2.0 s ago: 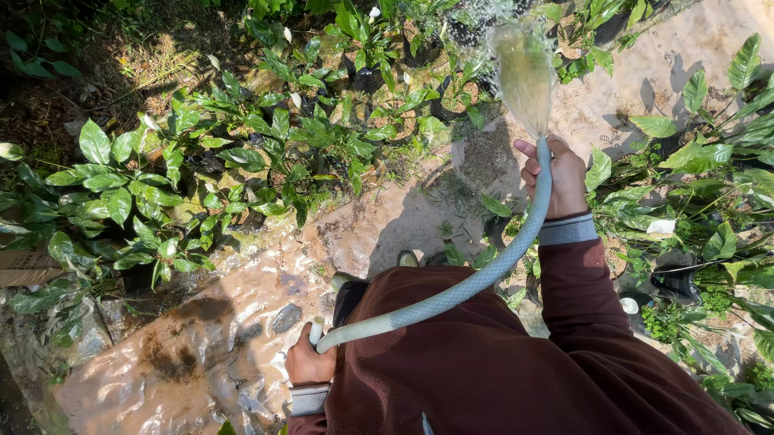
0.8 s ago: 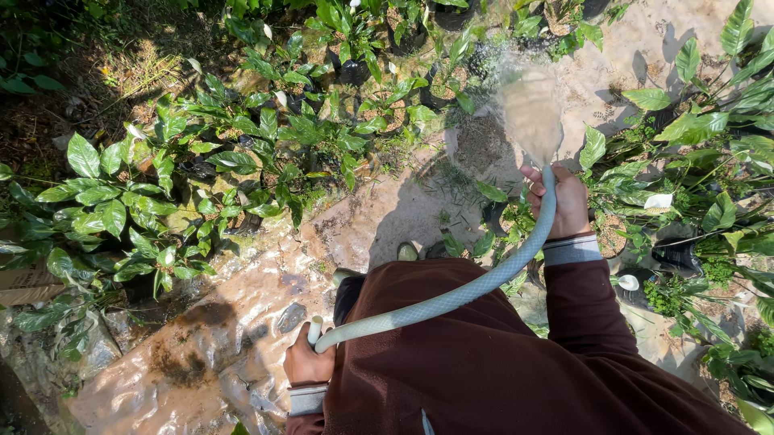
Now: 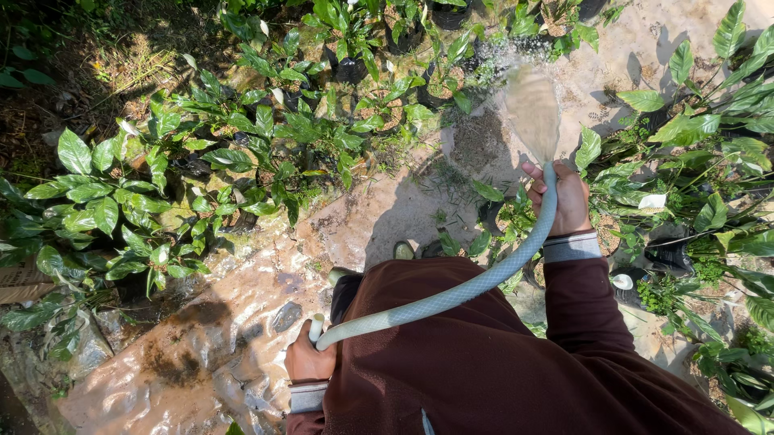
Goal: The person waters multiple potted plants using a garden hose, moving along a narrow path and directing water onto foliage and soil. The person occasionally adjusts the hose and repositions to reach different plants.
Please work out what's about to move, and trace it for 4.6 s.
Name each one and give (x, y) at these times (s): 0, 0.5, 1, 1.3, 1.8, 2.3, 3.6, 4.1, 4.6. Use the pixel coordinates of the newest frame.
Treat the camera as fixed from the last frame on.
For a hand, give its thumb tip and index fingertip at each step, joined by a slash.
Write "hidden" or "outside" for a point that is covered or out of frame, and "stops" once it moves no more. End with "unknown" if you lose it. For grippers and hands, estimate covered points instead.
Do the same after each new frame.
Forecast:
light blue garden hose: (476, 286) (477, 286) (490, 287) (499, 285) (500, 284) (500, 284) (498, 284) (489, 285) (489, 282)
right hand: (558, 162)/(545, 168) (560, 162)/(550, 167) (595, 159)/(585, 160) (618, 158)/(610, 158) (617, 160)/(607, 159) (617, 161)/(607, 159) (615, 164)/(603, 161) (597, 132)/(583, 136) (597, 128)/(583, 134)

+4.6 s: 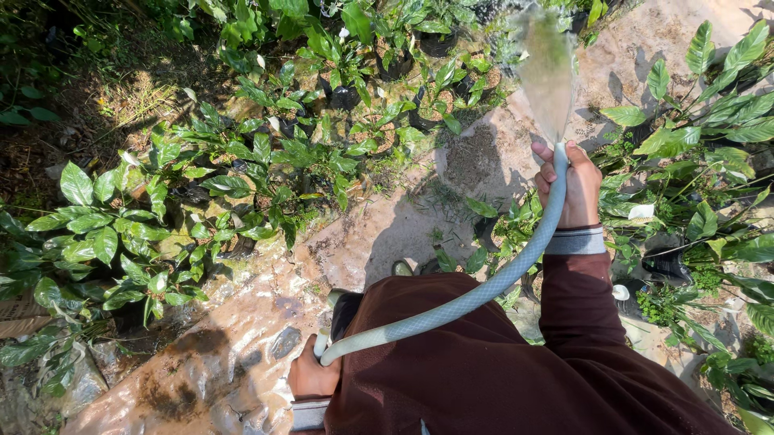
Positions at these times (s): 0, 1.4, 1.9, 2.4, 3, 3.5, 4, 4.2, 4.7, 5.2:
light blue garden hose: (481, 295) (485, 293) (491, 295) (491, 293) (489, 295) (490, 296) (492, 296) (498, 298) stops
right hand: (575, 142)/(562, 149) (593, 143)/(581, 142) (610, 149)/(599, 150) (608, 149)/(596, 149) (608, 150)/(595, 152) (608, 152)/(597, 154) (621, 167)/(613, 167) (630, 177)/(622, 176) (633, 178)/(623, 176) (642, 180)/(632, 177)

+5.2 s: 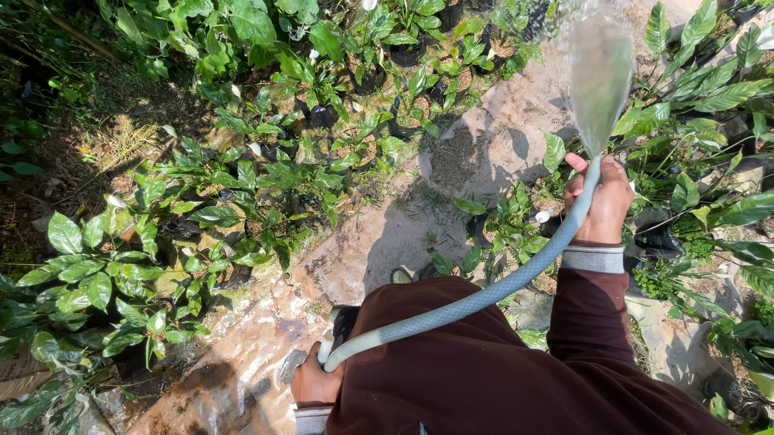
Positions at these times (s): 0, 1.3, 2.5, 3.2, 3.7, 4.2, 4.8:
right hand: (612, 160)/(602, 158) (615, 151)/(605, 153) (604, 140)/(592, 144) (635, 134)/(625, 130) stops

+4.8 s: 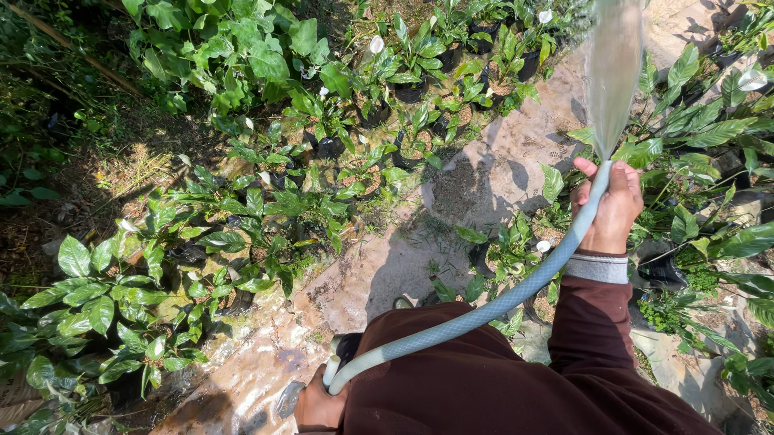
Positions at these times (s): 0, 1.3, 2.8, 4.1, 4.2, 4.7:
light blue garden hose: (498, 307) (513, 309) (510, 306) (515, 301) stops
right hand: (623, 166)/(615, 164) (660, 185)/(653, 182) (648, 166)/(640, 164) (678, 165)/(667, 163) (685, 166)/(674, 163) (693, 171)/(682, 170)

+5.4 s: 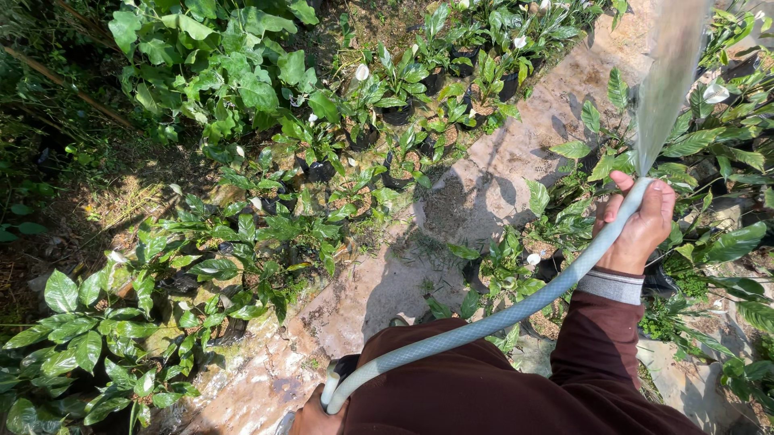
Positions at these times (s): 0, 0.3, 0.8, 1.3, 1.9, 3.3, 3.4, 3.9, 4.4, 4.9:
light blue garden hose: (510, 315) (510, 315) (508, 314) (506, 316) (480, 306) (482, 298) (482, 298) (482, 295) (466, 300) (474, 306)
right hand: (664, 186)/(655, 185) (665, 185)/(656, 186) (663, 186)/(653, 183) (656, 185)/(645, 181) (667, 174)/(623, 149) (623, 179)/(627, 133) (621, 178)/(626, 133) (619, 176)/(626, 131) (583, 170)/(574, 168) (609, 177)/(606, 172)

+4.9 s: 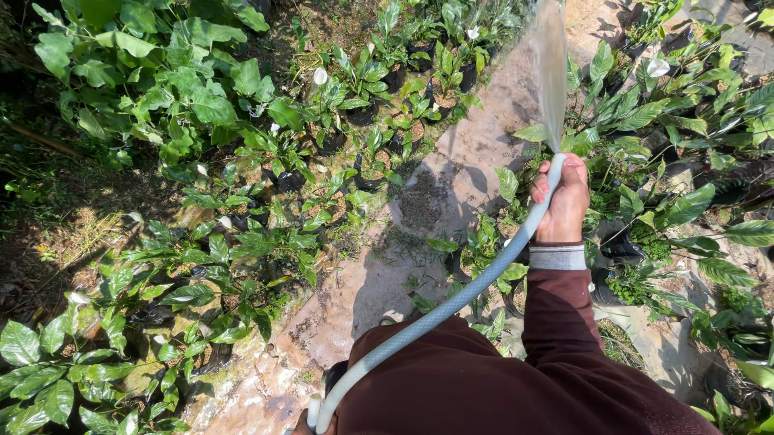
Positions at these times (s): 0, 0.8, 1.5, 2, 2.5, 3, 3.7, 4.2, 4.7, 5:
light blue garden hose: (457, 302) (467, 299) (470, 300) (465, 305) (426, 364) outside outside outside outside outside
left hand: (338, 405)/(318, 398) (337, 405)/(316, 395) (338, 410)/(317, 397) (336, 418)/(316, 405) outside outside outside outside outside outside
right hand: (570, 161)/(568, 157) (603, 161)/(594, 156) (612, 162)/(604, 159) (589, 166)/(583, 161) (512, 237)/(508, 237) (499, 367)/(485, 367) outside outside outside outside

